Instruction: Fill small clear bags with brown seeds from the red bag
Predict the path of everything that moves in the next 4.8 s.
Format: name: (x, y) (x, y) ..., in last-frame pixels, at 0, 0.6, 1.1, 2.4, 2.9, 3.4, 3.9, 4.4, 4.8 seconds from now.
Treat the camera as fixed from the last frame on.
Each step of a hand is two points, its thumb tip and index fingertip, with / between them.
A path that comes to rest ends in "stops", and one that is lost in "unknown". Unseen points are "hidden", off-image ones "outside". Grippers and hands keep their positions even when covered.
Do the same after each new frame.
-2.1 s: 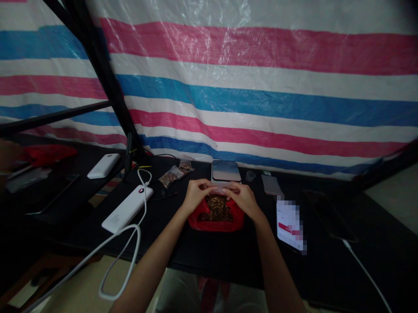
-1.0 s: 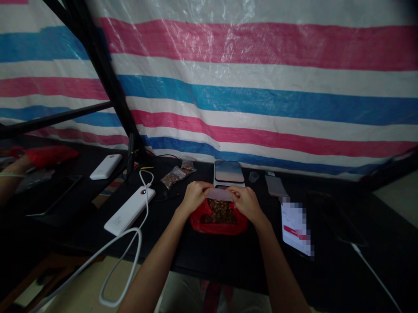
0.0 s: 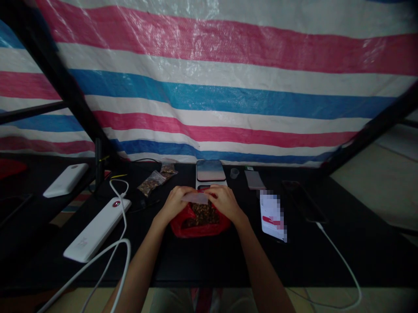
small clear zip bag: (197, 198) (202, 200) (201, 200) (261, 185) (250, 180) stops
small clear zip bag: (152, 183) (152, 183) (152, 183) (146, 185) (160, 174) (193, 190) (201, 202) (195, 191) (197, 192)
left hand: (192, 197)/(198, 194) (195, 199)/(203, 197) (194, 194)/(202, 192) (165, 184)/(163, 173) (163, 177)/(167, 174) (186, 181)/(188, 179) (197, 214)/(197, 210) (202, 198)/(199, 200) (201, 194)/(200, 203)
right hand: (206, 194)/(204, 197) (208, 195)/(203, 196) (211, 190)/(205, 191) (265, 181)/(270, 180) (248, 181)/(246, 178) (197, 185)/(197, 176) (205, 190)/(202, 181) (198, 194)/(197, 192) (202, 191)/(202, 195)

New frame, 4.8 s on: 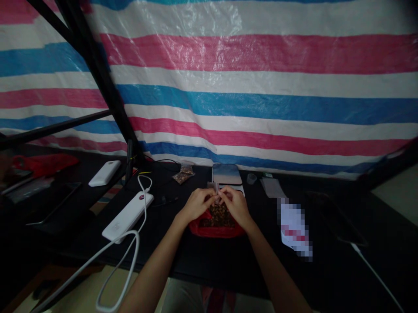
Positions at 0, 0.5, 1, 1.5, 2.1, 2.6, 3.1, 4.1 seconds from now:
small clear zip bag: (214, 192) (212, 194) (220, 192) (214, 188) (215, 199) (214, 201) stops
left hand: (218, 195)/(216, 203) (206, 188)/(204, 196) (213, 188)/(210, 200) (210, 183)/(208, 191) (212, 194)/(215, 195) (212, 191)/(213, 192) (210, 189)/(212, 189) (215, 195)/(215, 192)
right hand: (219, 192)/(218, 196) (218, 194)/(218, 199) (227, 189)/(227, 186) (219, 195)/(222, 189) (226, 207)/(221, 188) (225, 192)/(221, 190) (224, 190)/(221, 188) (223, 195)/(222, 194)

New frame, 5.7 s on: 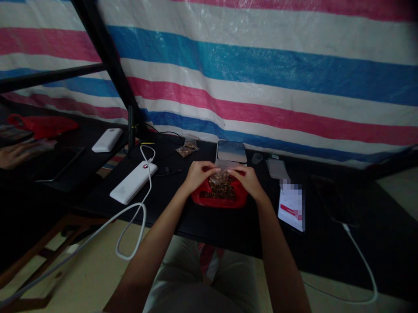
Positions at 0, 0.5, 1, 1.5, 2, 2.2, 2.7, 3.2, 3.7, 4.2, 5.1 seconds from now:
small clear zip bag: (221, 177) (220, 176) (221, 176) (222, 175) (223, 172) (224, 169) (223, 169) (222, 168) (221, 165) (222, 166) (222, 171)

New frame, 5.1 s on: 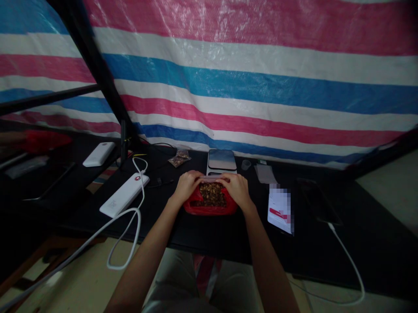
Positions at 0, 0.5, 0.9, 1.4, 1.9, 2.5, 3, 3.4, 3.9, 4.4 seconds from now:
small clear zip bag: (210, 179) (210, 179) (212, 176) (211, 178) (214, 172) (267, 172) stops
small clear zip bag: (183, 154) (183, 154) (183, 154) (183, 154) (183, 154) (183, 154) (183, 154) (182, 155) (216, 163) (221, 174)
left hand: (203, 179)/(205, 178) (201, 178)/(205, 178) (205, 179)/(208, 178) (206, 181)/(208, 180) (208, 177)/(210, 184) (181, 155)/(180, 151) (182, 165)/(180, 158) (188, 160)/(190, 156) (205, 155)/(210, 158) (191, 198)/(192, 191)
right hand: (218, 178)/(218, 179) (219, 177)/(216, 179) (217, 177)/(217, 178) (214, 180)/(212, 180) (219, 175)/(221, 170) (276, 170)/(280, 173) (282, 169)/(288, 165) (246, 169)/(248, 163) (221, 167)/(219, 161) (227, 168)/(224, 172)

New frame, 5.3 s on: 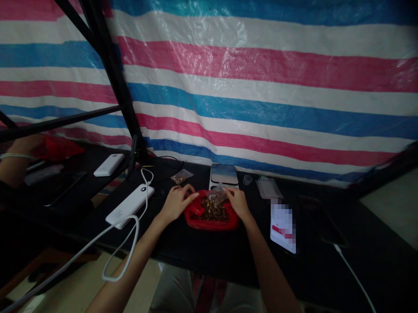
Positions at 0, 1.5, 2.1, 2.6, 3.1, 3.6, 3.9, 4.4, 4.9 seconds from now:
small clear zip bag: (219, 195) (225, 180) (220, 172) (230, 175) (214, 177) (216, 173) (216, 176) (218, 186) (221, 187)
left hand: (198, 195)/(195, 195) (213, 213)/(215, 202) (208, 175)/(211, 177) (200, 175)/(201, 178) (208, 179)/(208, 183) (214, 175)/(217, 178) (218, 180)/(218, 184) (218, 182)/(218, 189) (216, 190)/(214, 195)
right hand: (225, 189)/(222, 193) (234, 181)/(230, 179) (224, 178)/(222, 171) (237, 184)/(235, 177) (216, 184)/(213, 181) (219, 181)/(214, 175) (218, 182)/(217, 177) (220, 184)/(218, 182) (221, 185)/(220, 178)

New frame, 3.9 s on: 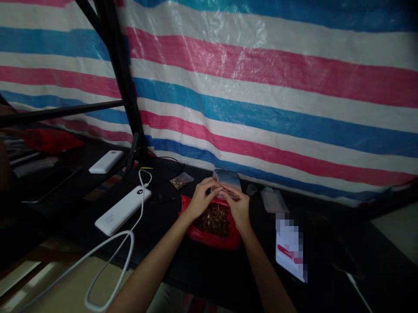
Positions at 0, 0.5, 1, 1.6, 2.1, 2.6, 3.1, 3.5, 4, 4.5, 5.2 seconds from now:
small clear zip bag: (220, 183) (222, 194) (225, 195) (230, 188) (218, 190) (216, 198) (219, 204) (221, 202) (221, 202) (220, 201) (223, 195)
left hand: (223, 188)/(222, 192) (223, 190)/(222, 197) (219, 199)/(217, 204) (219, 189)/(224, 204) (211, 183)/(211, 178) (223, 202)/(220, 192) (221, 198)/(222, 193) (217, 191)/(216, 193) (219, 195)/(218, 196) (218, 196)/(216, 197) (219, 202)/(218, 192)
right hand: (222, 190)/(221, 184) (224, 192)/(222, 190) (225, 193)/(224, 185) (240, 188)/(238, 184) (226, 200)/(221, 191) (224, 205)/(220, 195) (223, 205)/(220, 193) (228, 196)/(224, 192) (228, 196)/(226, 189) (227, 199)/(224, 189) (228, 196)/(225, 194)

